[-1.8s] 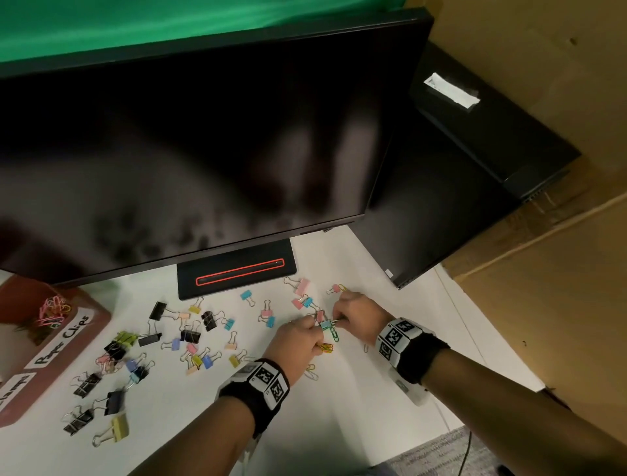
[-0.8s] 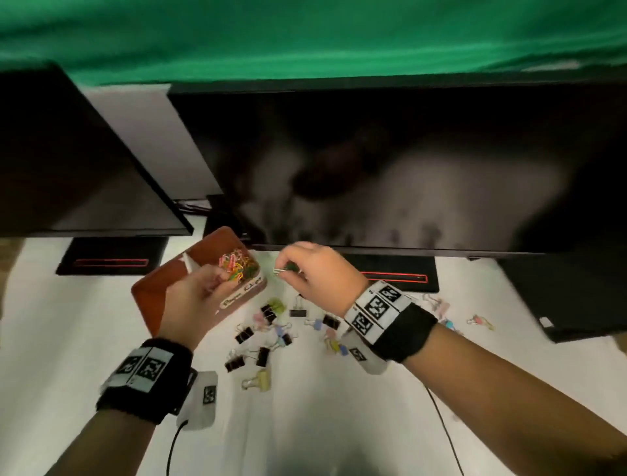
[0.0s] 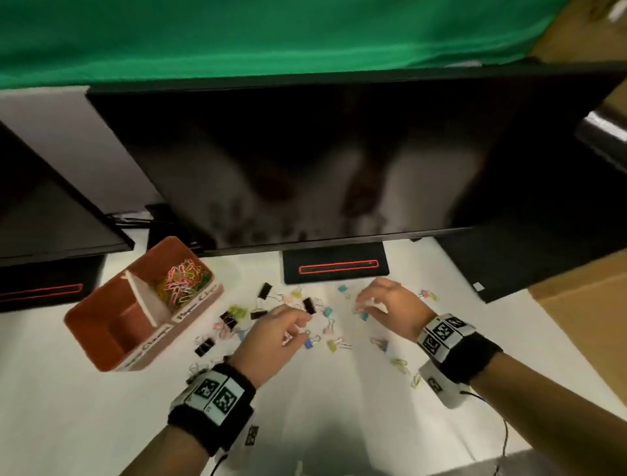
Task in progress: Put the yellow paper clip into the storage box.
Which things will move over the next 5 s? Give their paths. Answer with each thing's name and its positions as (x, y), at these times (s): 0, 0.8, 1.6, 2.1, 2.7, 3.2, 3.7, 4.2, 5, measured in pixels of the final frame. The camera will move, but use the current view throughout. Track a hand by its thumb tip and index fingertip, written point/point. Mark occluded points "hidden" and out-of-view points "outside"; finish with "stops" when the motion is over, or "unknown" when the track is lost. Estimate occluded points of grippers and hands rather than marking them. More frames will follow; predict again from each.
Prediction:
yellow paper clip: (415, 380) (415, 380) (415, 380) hidden hidden (361, 363) (353, 354) (346, 345) (290, 333)
yellow paper clip: (432, 295) (432, 295) hidden hidden (420, 343) (420, 340) (414, 343) (408, 345) (333, 332)
left hand: (306, 332)/(314, 320) (409, 357)/(404, 356) (412, 355)/(408, 356) (426, 370)/(421, 365) (390, 359)/(392, 357) (363, 360)/(360, 359) (354, 366)/(358, 370) (342, 342)/(345, 341) (286, 337)/(288, 336)
right hand: (367, 306)/(356, 300) (454, 347)/(449, 347) (429, 293)/(426, 295) (432, 330)/(418, 322) (426, 339)/(420, 341) (425, 337)/(420, 336) (424, 337)/(418, 335) (416, 339)/(407, 340) (333, 324)/(324, 326)

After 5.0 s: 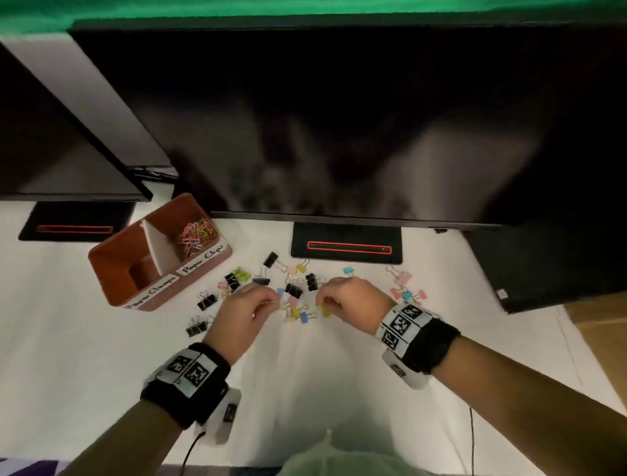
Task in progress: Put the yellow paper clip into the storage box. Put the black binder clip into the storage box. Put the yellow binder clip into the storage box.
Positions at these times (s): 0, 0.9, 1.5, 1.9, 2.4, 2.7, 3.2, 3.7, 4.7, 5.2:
black binder clip: (197, 329) (199, 328) (206, 327) (206, 327) (152, 293) (146, 288) (136, 280) (136, 280) hidden hidden
black binder clip: (207, 301) (209, 302) (210, 302) (211, 308) (155, 277) (146, 271) (132, 263) (132, 263) hidden hidden
black binder clip: (232, 281) (235, 283) (280, 284) (281, 281) (212, 258) (189, 264) (152, 275) (152, 275) hidden hidden
large yellow binder clip: (223, 345) (223, 345) (223, 345) (223, 345) (223, 345) (223, 345) (223, 345) (227, 340) (173, 290) (148, 266)
black binder clip: (224, 322) (224, 322) (224, 322) (224, 322) (224, 322) (224, 322) (224, 322) (212, 335) hidden hidden
yellow-green binder clip: (242, 275) (242, 275) (242, 275) (242, 275) (242, 275) (242, 275) (242, 275) (253, 305) (148, 246) (154, 249)
left hand: (275, 307)/(278, 306) (195, 332)/(206, 297) (193, 332)/(205, 306) (192, 333)/(203, 314) (134, 302)/(132, 285) (105, 279)/(103, 246) (216, 360)/(232, 318) (216, 351)/(219, 333) (74, 231)/(102, 235) (221, 318)/(230, 283)
right hand: (325, 303)/(317, 304) (210, 294)/(210, 277) (250, 289)/(255, 270) (250, 285)/(256, 275) (168, 264)/(175, 254) (107, 248)/(124, 241) (250, 320)/(246, 284) (243, 320)/(242, 299) (100, 262)/(104, 231) (253, 273)/(255, 245)

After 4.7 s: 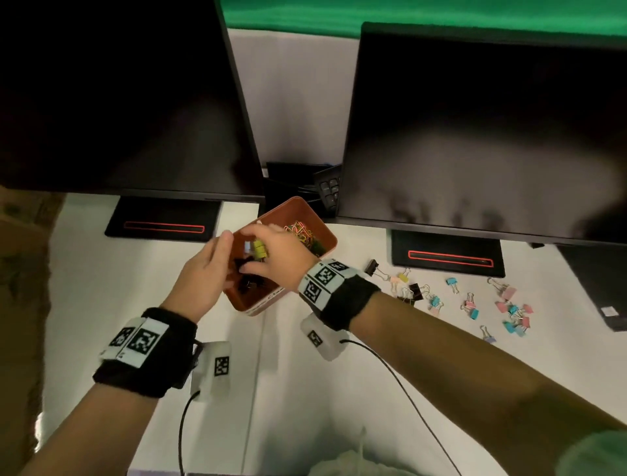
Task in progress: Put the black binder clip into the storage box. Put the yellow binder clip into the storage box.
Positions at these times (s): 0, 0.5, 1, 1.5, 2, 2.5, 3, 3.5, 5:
large yellow binder clip: (272, 294) (246, 269) stops
black binder clip: (371, 267) (371, 267) (376, 284) (349, 332) (346, 322) (316, 298) hidden hidden hidden
pair of black binder clips: (414, 292) (414, 292) (414, 292) (414, 292) (414, 292) (414, 292) (414, 292) (414, 292) (410, 305)
pink binder clip: hidden hidden hidden (315, 329) (310, 336) (289, 322) hidden hidden hidden
left hand: (229, 233)/(244, 238) (350, 327)/(357, 291) (323, 316)/(339, 306) (317, 337)/(317, 328) (311, 342)/(314, 337) (298, 328)/(301, 324) (263, 278)/(276, 260) (390, 343)/(409, 315) (380, 339)/(388, 338)
right hand: (242, 266)/(240, 233) (370, 282)/(368, 253) (378, 286)/(368, 280) (353, 339)/(337, 317) (348, 331)/(340, 319) (317, 308)/(306, 296) (303, 287)/(302, 250) (413, 323)/(415, 278) (404, 308)/(398, 302)

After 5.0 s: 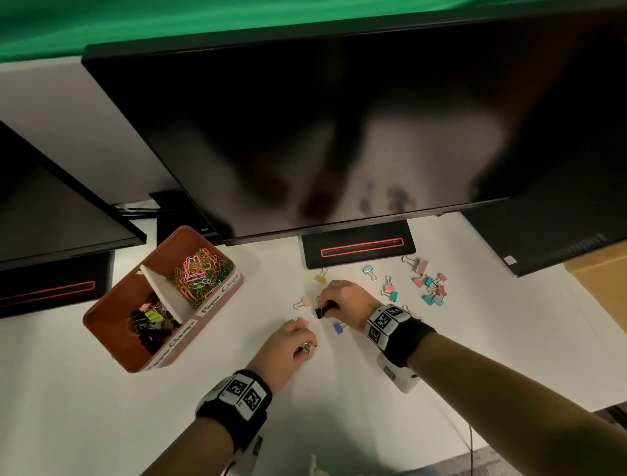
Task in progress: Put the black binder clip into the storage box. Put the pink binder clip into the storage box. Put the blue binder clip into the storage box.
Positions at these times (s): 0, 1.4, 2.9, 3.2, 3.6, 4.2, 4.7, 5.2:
pink binder clip: (304, 302) hidden (283, 339) (284, 347) (246, 351) hidden hidden hidden
blue binder clip: (338, 328) (338, 328) (338, 328) (338, 328) (329, 331) (316, 336) (305, 340) (317, 329)
small bunch of teal binder clips: hidden hidden (342, 317) (338, 319) (313, 335) hidden hidden hidden
left hand: (306, 350)/(314, 347) (298, 335)/(319, 303) (282, 344)/(288, 341) (288, 351)/(290, 350) (253, 355)/(253, 351) (79, 304)/(98, 287) (313, 339)/(322, 320) (317, 336)/(319, 335)
right hand: (324, 312)/(320, 306) (328, 288)/(308, 281) (342, 330)/(335, 314) (337, 333)/(332, 320) (316, 343)/(306, 336) (139, 323)/(133, 296) (386, 319)/(389, 288) (402, 332)/(394, 308)

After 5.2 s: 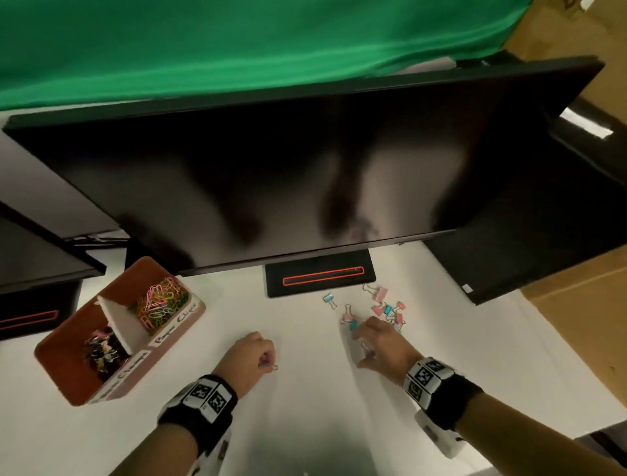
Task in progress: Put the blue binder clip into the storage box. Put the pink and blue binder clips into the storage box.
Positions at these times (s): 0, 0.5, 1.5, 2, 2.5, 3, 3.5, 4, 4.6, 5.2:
blue binder clip: (265, 360) (322, 314) (276, 351) (251, 362) (51, 370) hidden hidden hidden hidden hidden
small bunch of teal and pink binder clips: (351, 321) (354, 325) (319, 335) (315, 334) (98, 349) hidden hidden hidden hidden hidden
bunch of pink binder clips: (380, 293) (380, 293) (380, 293) (380, 293) (380, 293) (380, 293) (379, 304) (377, 316) (370, 308) (354, 317)
bunch of pink and blue binder clips: (392, 313) (392, 313) (392, 313) (392, 313) (392, 313) (392, 313) (390, 320) (393, 321) (413, 311) (415, 326)
left hand: (273, 367)/(272, 366) (326, 317)/(340, 297) (289, 351)/(286, 347) (268, 363)/(263, 360) (36, 329)/(80, 346) (195, 325)/(204, 313) (373, 320)/(392, 294) (372, 312)/(375, 310) (377, 310)/(375, 303) (360, 322)/(364, 314)
right hand: (358, 363)/(352, 338) (361, 335)/(345, 311) (324, 340)/(316, 325) (310, 343)/(307, 334) (81, 370)/(89, 350) (265, 334)/(262, 316) (392, 338)/(383, 303) (394, 328)/(387, 316) (413, 313)/(408, 308) (416, 335)/(408, 325)

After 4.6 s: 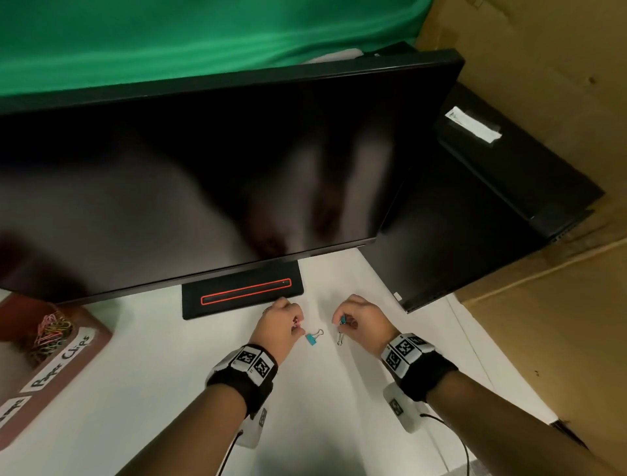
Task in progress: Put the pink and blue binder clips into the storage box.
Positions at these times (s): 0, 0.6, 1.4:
bunch of pink binder clips: (297, 323) (278, 335) (224, 366)
bunch of pink and blue binder clips: (344, 323) (346, 338) (303, 344)
teal binder clip: (312, 339) (312, 339) (300, 352)
left hand: (302, 326)/(301, 317) (283, 340)/(287, 331) (232, 371)/(238, 364)
right hand: (339, 326)/(333, 321) (342, 350)/(335, 339) (302, 350)/(295, 343)

